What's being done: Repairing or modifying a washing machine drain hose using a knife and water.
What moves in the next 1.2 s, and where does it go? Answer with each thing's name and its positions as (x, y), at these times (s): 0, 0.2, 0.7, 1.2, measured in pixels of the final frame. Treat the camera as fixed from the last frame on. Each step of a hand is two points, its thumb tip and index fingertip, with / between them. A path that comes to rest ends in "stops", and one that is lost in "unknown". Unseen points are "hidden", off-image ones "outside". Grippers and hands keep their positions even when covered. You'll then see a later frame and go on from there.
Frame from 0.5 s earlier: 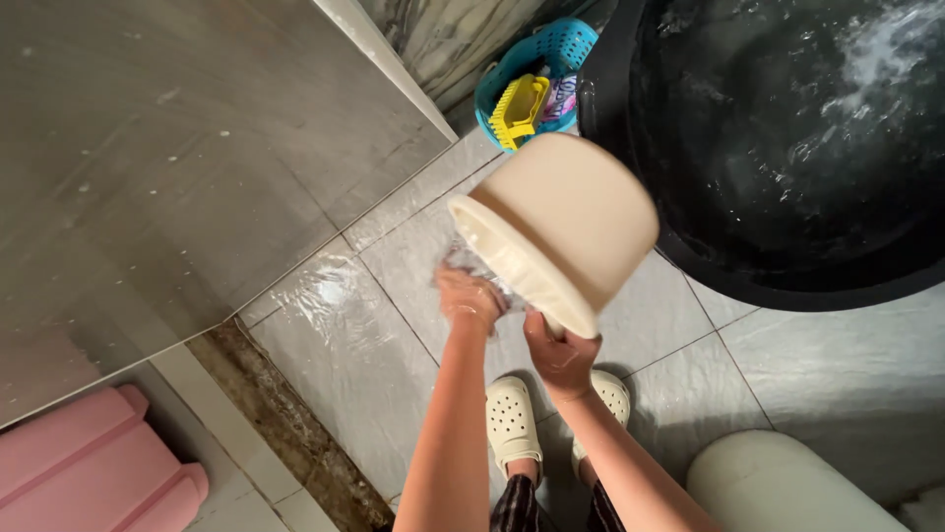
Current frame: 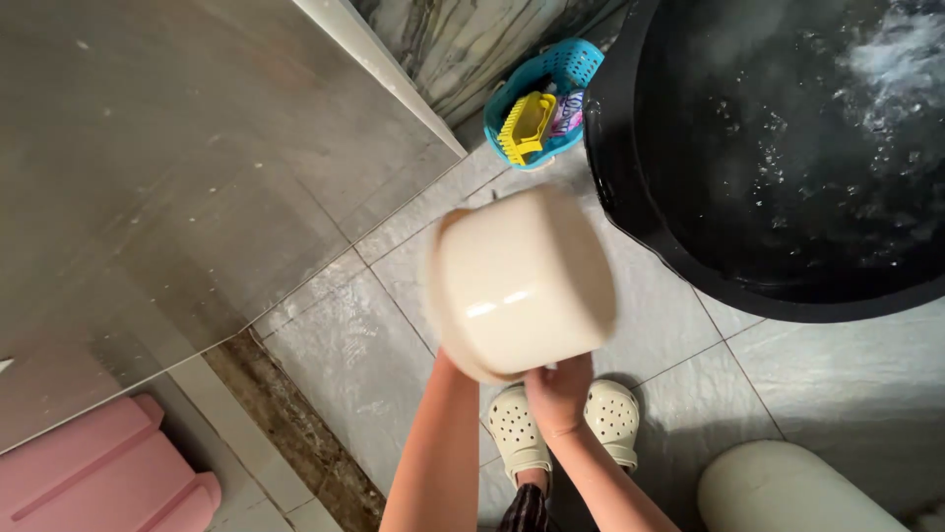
cream plastic water dipper: (520, 284) (646, 262) (736, 236) (698, 199)
small black-handled knife: hidden (505, 190) (495, 129) (495, 129)
left hand: (497, 256)/(495, 254) (499, 224)/(497, 221) (482, 184)/(466, 166) (500, 306)/(503, 292)
right hand: (534, 344)/(538, 335) (574, 340)/(574, 336) (663, 328)/(669, 329) (689, 284)/(674, 285)

